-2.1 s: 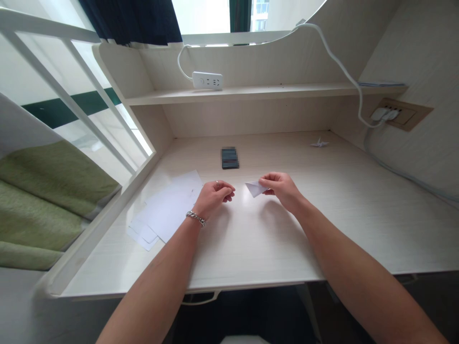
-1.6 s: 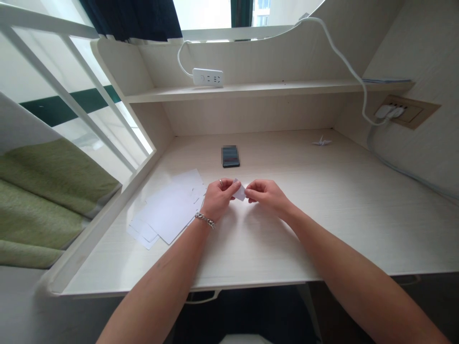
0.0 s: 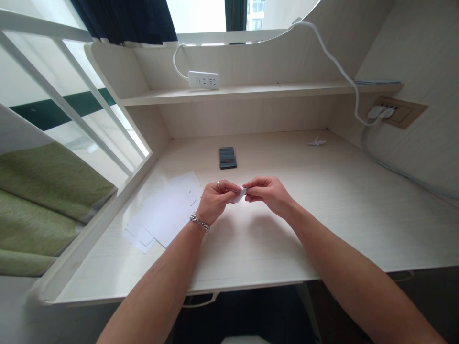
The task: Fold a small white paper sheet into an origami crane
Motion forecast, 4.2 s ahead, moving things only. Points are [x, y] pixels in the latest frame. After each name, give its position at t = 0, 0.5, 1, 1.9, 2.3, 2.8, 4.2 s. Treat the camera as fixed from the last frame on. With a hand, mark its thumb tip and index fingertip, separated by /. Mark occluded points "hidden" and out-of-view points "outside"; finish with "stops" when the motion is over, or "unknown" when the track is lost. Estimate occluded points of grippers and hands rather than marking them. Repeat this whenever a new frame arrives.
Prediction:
right hand: [247, 191]/[245, 187] [248, 190]/[245, 187] [244, 191]/[244, 194] [243, 191]/[242, 192] [243, 190]/[242, 192] [240, 191]/[240, 191] [244, 191]/[244, 197]

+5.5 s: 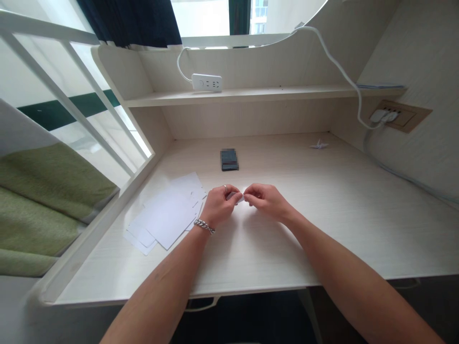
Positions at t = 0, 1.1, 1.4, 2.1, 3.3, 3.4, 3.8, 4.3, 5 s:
small folded white paper: [242, 199] [242, 206] [249, 205] [248, 203] [243, 206] [244, 205] [242, 204] [249, 196] [243, 189]
left hand: [241, 195]/[241, 197] [243, 199]/[244, 204] [241, 203]/[244, 207] [238, 203]/[240, 207] [244, 205]/[245, 209] [243, 203]/[244, 207] [247, 198]/[246, 203] [247, 202]/[251, 192] [242, 189]/[241, 195]
right hand: [247, 196]/[245, 200] [248, 198]/[249, 202] [256, 196]/[257, 199] [256, 197]/[256, 200] [252, 203]/[249, 208] [255, 202]/[253, 207] [248, 194]/[250, 199] [250, 184]/[251, 188] [241, 198]/[250, 192]

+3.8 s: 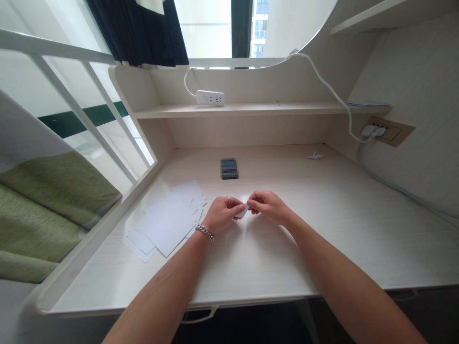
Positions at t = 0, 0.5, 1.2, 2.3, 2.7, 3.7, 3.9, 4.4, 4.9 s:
small folded white paper: [242, 211] [248, 204] [243, 197] [245, 197] [245, 201] stops
left hand: [247, 206]/[245, 210] [247, 210]/[250, 201] [242, 197]/[241, 203] [246, 198]/[244, 202] [246, 198]/[243, 195] [247, 199]/[245, 194] [243, 195]/[244, 194] [243, 195]/[244, 193] [241, 201]/[242, 195]
right hand: [247, 202]/[250, 207] [250, 192]/[251, 196] [241, 206]/[249, 200] [251, 193]/[247, 194] [249, 196]/[248, 199] [249, 196]/[246, 199] [249, 195]/[245, 198] [248, 195]/[245, 195] [247, 196]/[248, 194]

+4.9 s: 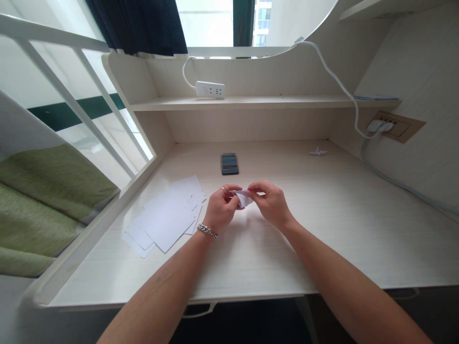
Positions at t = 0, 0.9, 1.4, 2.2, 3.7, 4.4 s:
left hand: [241, 197]/[242, 191] [247, 208]/[247, 191] [241, 194]/[239, 199] unknown
right hand: [247, 192]/[249, 190] [246, 192]/[247, 193] [246, 194]/[242, 194] [242, 195]/[243, 191] [246, 194]/[240, 193] [243, 200]/[241, 195]

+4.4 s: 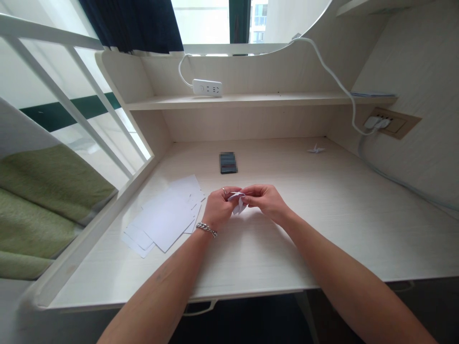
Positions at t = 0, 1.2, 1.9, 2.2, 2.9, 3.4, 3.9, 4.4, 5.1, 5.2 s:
small folded white paper: [238, 201] [244, 203] [241, 200] [240, 198] [243, 198] [243, 200] [247, 194] stops
left hand: [245, 196]/[243, 192] [245, 207]/[243, 209] [246, 199]/[245, 199] [245, 197]/[242, 188] [245, 197]/[241, 189] [247, 195]/[243, 194] [242, 189]/[243, 190] [244, 193]/[244, 191] [244, 193]/[240, 193] [244, 193]/[239, 193]
right hand: [242, 198]/[240, 194] [243, 195]/[242, 194] [244, 191]/[243, 192] [245, 195]/[242, 191] [248, 196]/[241, 190] [245, 195]/[243, 192] [247, 187]/[245, 191] stops

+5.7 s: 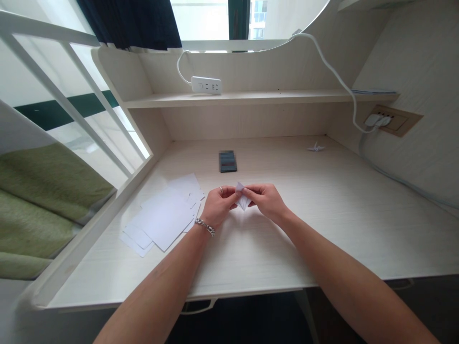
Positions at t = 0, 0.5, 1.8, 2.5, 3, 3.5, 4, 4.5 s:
small folded white paper: [242, 197] [247, 205] [243, 197] [244, 197] [243, 190] [243, 192] stops
left hand: [245, 192]/[241, 193] [248, 204]/[246, 206] [246, 194]/[243, 196] [242, 194]/[241, 190] [248, 196]/[243, 193] [245, 192]/[241, 193] [247, 198]/[241, 198] [241, 195]/[238, 196]
right hand: [242, 190]/[238, 193] [247, 194]/[243, 187] [242, 193]/[242, 190] [248, 192]/[244, 190] [246, 190]/[250, 188] [245, 189]/[254, 188] [244, 189]/[247, 192] [246, 194]/[245, 195]

